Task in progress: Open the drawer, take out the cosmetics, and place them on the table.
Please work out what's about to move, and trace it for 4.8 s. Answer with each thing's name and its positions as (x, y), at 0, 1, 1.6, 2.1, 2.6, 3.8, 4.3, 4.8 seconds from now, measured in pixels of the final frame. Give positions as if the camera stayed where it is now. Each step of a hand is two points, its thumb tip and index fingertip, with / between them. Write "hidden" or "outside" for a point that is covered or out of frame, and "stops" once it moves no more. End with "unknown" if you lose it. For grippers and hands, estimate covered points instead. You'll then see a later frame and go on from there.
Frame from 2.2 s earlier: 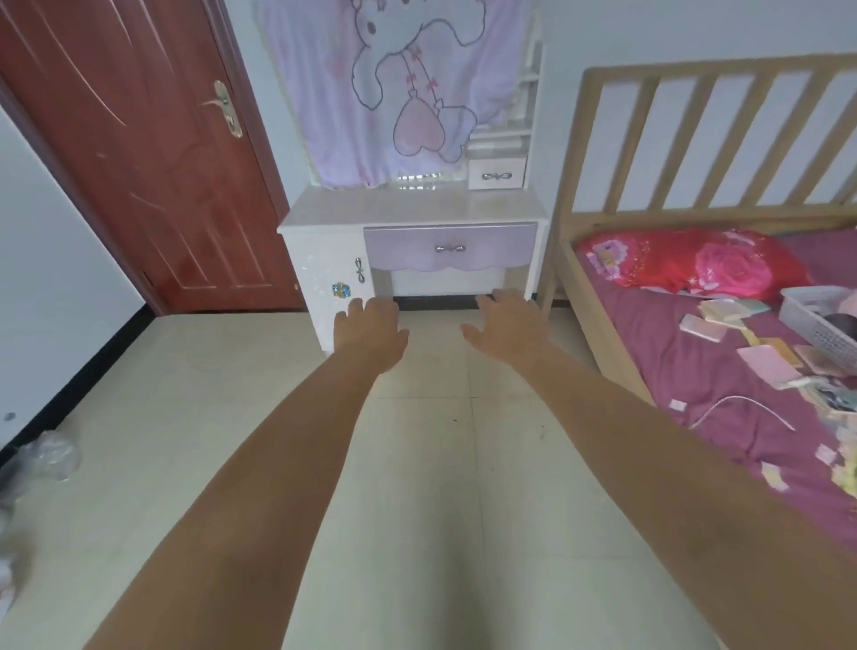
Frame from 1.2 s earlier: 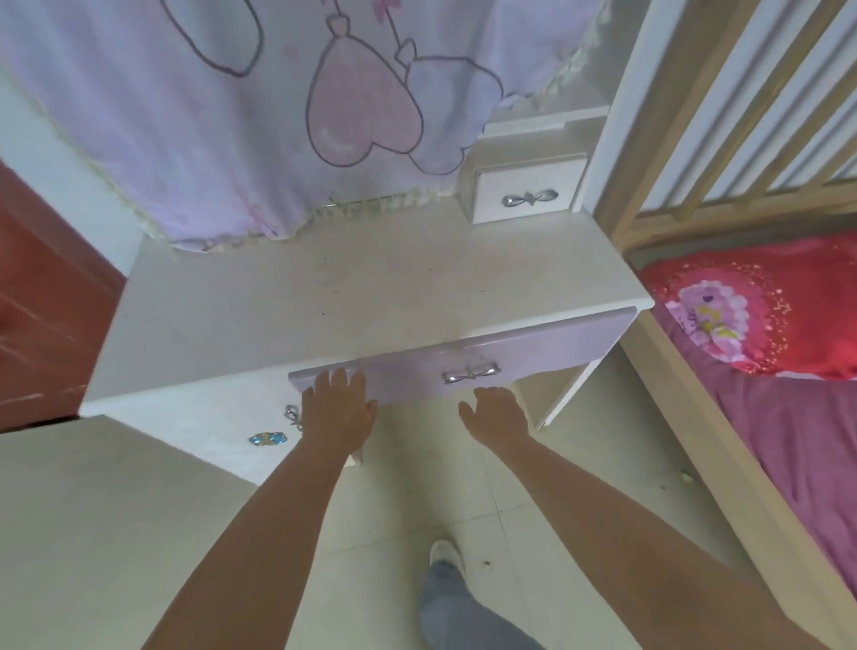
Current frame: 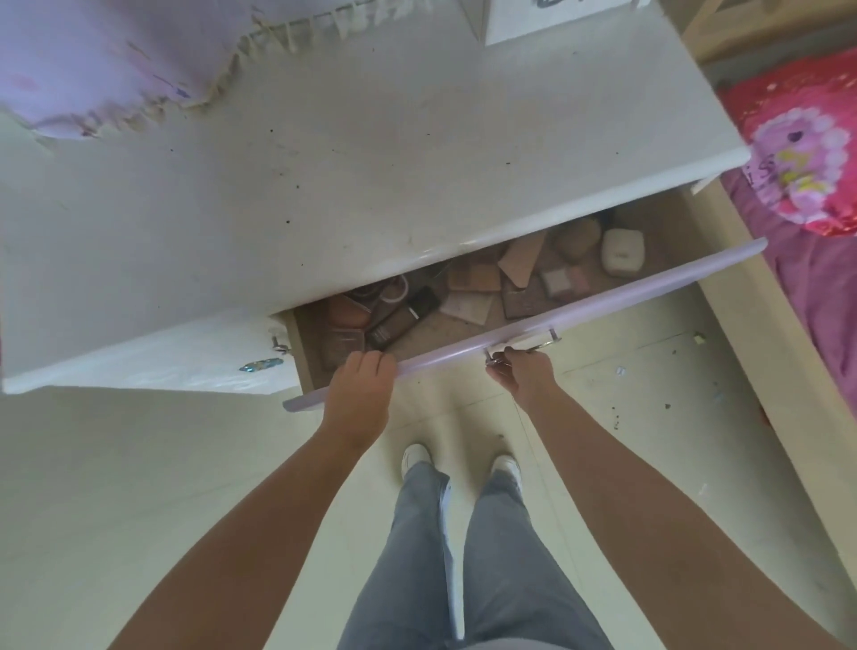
wide drawer with lilac front: (516, 302) (513, 306) (527, 339) stops
square mauve compact with ring design: hidden (377, 332) (377, 332) (369, 323) (351, 334) (13, 322) (17, 318) (23, 323)
brown rectangular foundation bottle with black cap: (403, 318) (403, 318) (403, 318) (379, 346) (387, 351) (129, 262) (76, 265) (97, 286)
left hand: (378, 414)/(384, 384) (385, 418)/(400, 390) (403, 386)/(395, 381) (382, 408)/(373, 353) (372, 346)/(368, 331) (19, 317)/(13, 320) (66, 324)/(4, 309) (157, 373)/(164, 359)
right hand: (502, 356)/(497, 357) (542, 393)/(540, 371) (466, 375)/(470, 364) (445, 348)/(458, 358) (450, 367)/(436, 349) (138, 222)/(140, 208) (69, 277)/(98, 259) (192, 323)/(213, 328)

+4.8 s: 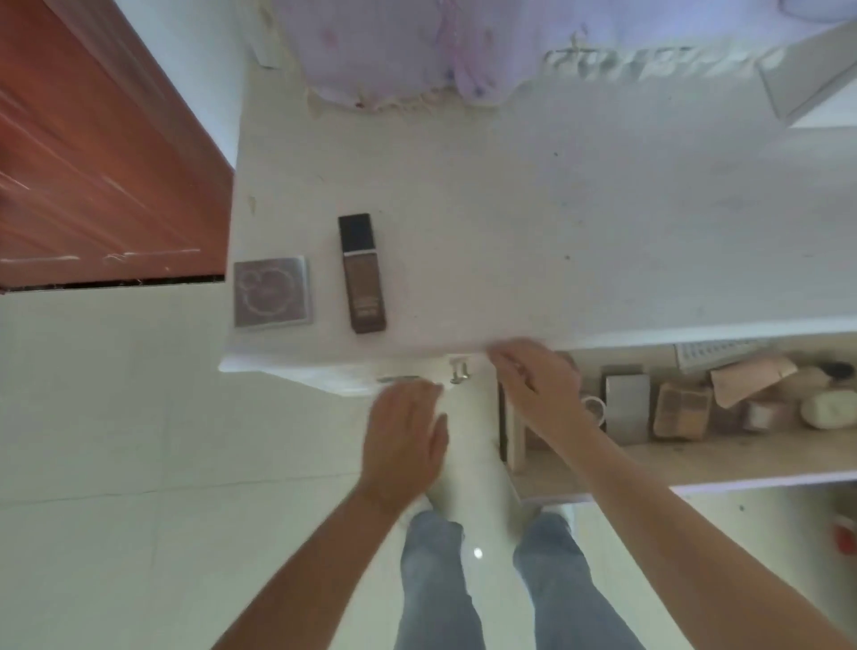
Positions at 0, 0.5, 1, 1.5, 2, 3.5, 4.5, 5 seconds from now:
wide drawer with lilac front: (690, 429) (708, 407) (736, 400) (734, 400) (716, 422) stops
rounded pink compact: (560, 378) (560, 378) (560, 378) (560, 378) (560, 378) (447, 287) (410, 289) (410, 289)
shiny silver-purple rectangular palette: (627, 407) (627, 407) (627, 407) (627, 407) (627, 407) (562, 303) (541, 281) (541, 281)
small clear square case of mauve makeup: (553, 424) (553, 424) (553, 424) (553, 424) (553, 424) (553, 424) (573, 418) (584, 415)
small round white concealer pot: (592, 410) (592, 410) (592, 410) (592, 410) (592, 410) (592, 410) (592, 410) (668, 398)
left hand: (439, 398)/(430, 377) (557, 525)/(564, 529) (581, 559)/(591, 522) (571, 559)/(583, 518) (614, 460)/(575, 443) (468, 317)/(452, 239) (555, 433)/(552, 405) (594, 418)/(557, 391)
right hand: (494, 351)/(486, 356) (719, 533)/(706, 505) (721, 470)/(710, 454) (704, 482)/(699, 464) (666, 444)/(664, 438) (559, 313)/(507, 234) (616, 417)/(600, 387) (673, 418)/(658, 385)

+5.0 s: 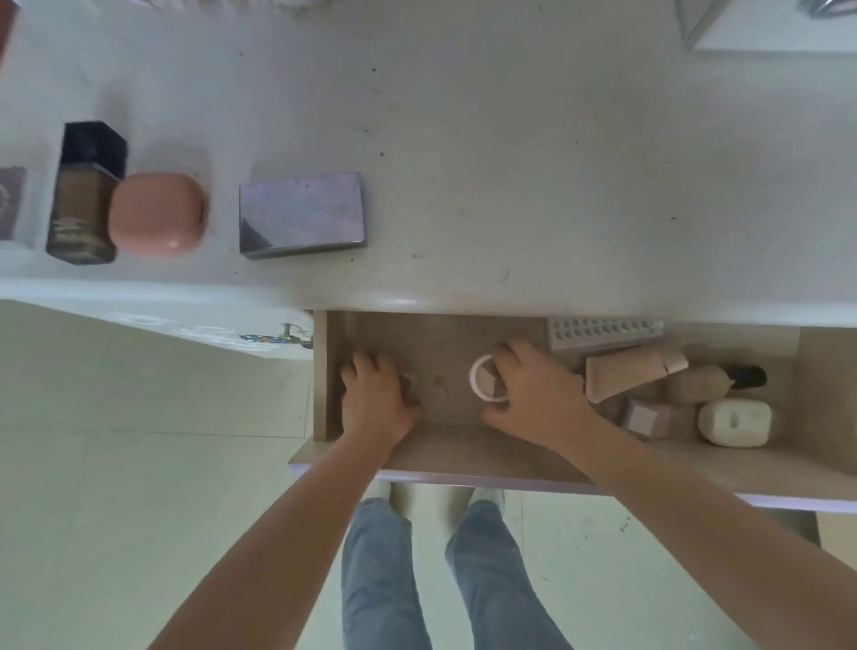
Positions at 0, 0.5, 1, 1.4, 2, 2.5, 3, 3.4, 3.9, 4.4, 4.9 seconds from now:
small clear square case of mauve makeup: (399, 389) (439, 194) (424, 210) stops
small round white concealer pot: (490, 378) (531, 210) (521, 217) stops
tan square contour palette: (551, 398) (551, 398) (551, 398) (558, 403) (562, 414) (635, 262) (614, 249) (615, 233) (596, 232) stops
peach cosmetic tube: (632, 370) (632, 370) (632, 370) (617, 374) (659, 394) (733, 235) (707, 250) (683, 235) (678, 221) stops
clear palette of pale eyeshadows: hidden hidden hidden hidden hidden (587, 410) (587, 410) (587, 410) (556, 401) (556, 406) (805, 243)
small clear case of white powder: (641, 420) (641, 420) (641, 420) (641, 420) (641, 420) (641, 420) (641, 420) (641, 420) (641, 420) (734, 356) outside
left hand: (415, 394)/(384, 359) (460, 201)/(416, 181) (480, 265)/(441, 237) (547, 402)/(542, 355) (551, 396)/(553, 378) (629, 196)/(623, 190) (614, 290)/(614, 211) (612, 269)/(621, 192) (539, 407)/(538, 365) (547, 396)/(537, 390) (812, 240)/(779, 251)
right hand: (487, 402)/(488, 362) (522, 226)/(518, 170) (552, 255)/(562, 199) (650, 437)/(641, 387) (657, 430)/(651, 403) (765, 277)/(735, 237) (710, 286)/(706, 251) (672, 287)/(671, 244) (683, 428)/(671, 414) (641, 413)/(634, 406) outside

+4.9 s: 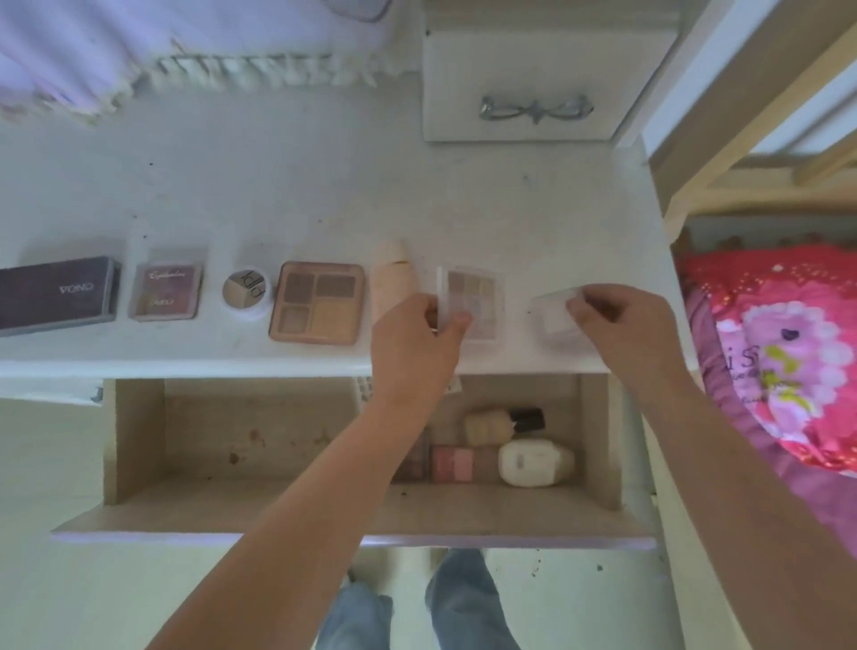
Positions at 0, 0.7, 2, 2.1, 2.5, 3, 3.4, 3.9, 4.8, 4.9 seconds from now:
small clear case of white powder: (558, 316) (547, 301) stops
dark nine-pan eyeshadow palette: (414, 460) (414, 460) (496, 361) (505, 330) (553, 233) (597, 188) (607, 181) stops
beige foundation bottle with black cap: (499, 425) (499, 425) (639, 371) (647, 333) (641, 294) stops
small pink blush case: (453, 464) (453, 464) (453, 464) (453, 464) (453, 464) (453, 464) (453, 464) (464, 460) (467, 197) (463, 189)
squat white cosmetic bottle: (533, 462) (533, 462) (533, 462) (533, 462) (533, 462) (533, 462) (533, 462) (524, 457) (531, 197) (528, 189)
left hand: (465, 303)/(456, 311) (466, 302)/(438, 295) (470, 342)/(491, 325) (479, 308)/(504, 297) (531, 214)/(536, 199) (575, 150)/(567, 147) (580, 221)/(572, 206) (451, 451)/(451, 432) (456, 197)/(444, 181) (457, 192)/(438, 181)
right hand: (569, 294)/(570, 281) (578, 286)/(574, 271) (646, 400)/(608, 360) (656, 370)/(614, 330) (666, 315)/(610, 288) (693, 280)/(671, 262) (683, 305)/(667, 288) (526, 462)/(517, 423) (540, 169)/(549, 171) (545, 157)/(556, 159)

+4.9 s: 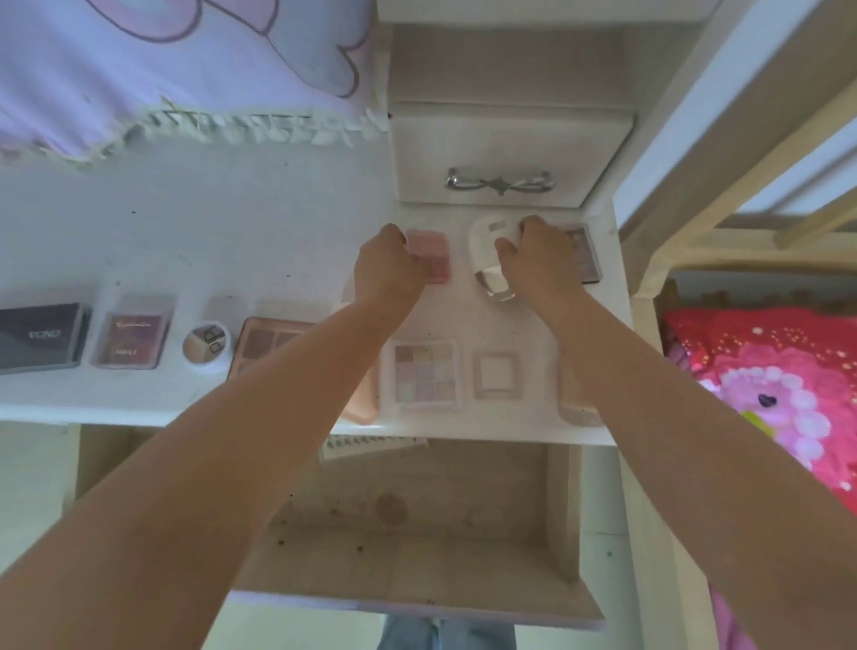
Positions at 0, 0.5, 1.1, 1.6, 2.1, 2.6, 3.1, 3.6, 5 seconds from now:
wide drawer with lilac front: (355, 529) (355, 529) (304, 473) (282, 487) (285, 505) (293, 528) (293, 528) (293, 528) (315, 515)
squat white cosmetic bottle: (493, 257) (507, 246) stops
clear tray of false eyelashes: (372, 446) (372, 446) (350, 430) (333, 470) (323, 527) (301, 298) (308, 260) (308, 272) (308, 272)
left hand: (420, 260)/(404, 247) (341, 377)/(346, 368) (239, 593)/(207, 582) (232, 586)/(204, 572) (234, 595)/(221, 549) (200, 467)/(185, 428) (196, 413)/(194, 393) (178, 616)/(189, 571) (92, 559)/(99, 559)
right hand: (505, 233)/(518, 232) (429, 357)/(427, 349) (349, 490)/(351, 426) (346, 509)/(340, 448) (329, 574)/(328, 481) (313, 365)/(315, 253) (324, 307)/(304, 226) (331, 605)/(347, 571) (348, 606)/(376, 596)

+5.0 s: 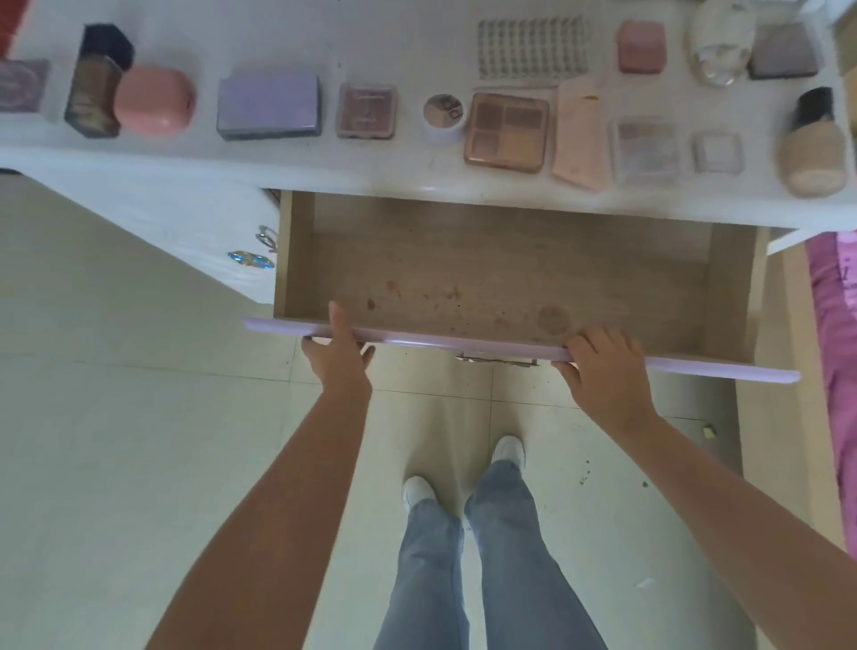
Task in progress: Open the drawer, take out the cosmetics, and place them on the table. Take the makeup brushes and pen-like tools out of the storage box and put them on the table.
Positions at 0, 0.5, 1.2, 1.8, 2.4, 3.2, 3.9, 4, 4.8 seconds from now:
wide drawer with lilac front: (520, 288) (532, 285) (529, 284) (527, 282) (528, 282) (529, 260) (530, 224) (531, 220) (488, 211)
left hand: (341, 304)/(327, 321) (324, 299)/(318, 296) (324, 298)/(327, 302) (416, 305)/(395, 316) (423, 366)/(402, 321) (403, 287)/(396, 264) (414, 247)/(412, 153) (411, 248)/(412, 160) (165, 116)/(156, 85)

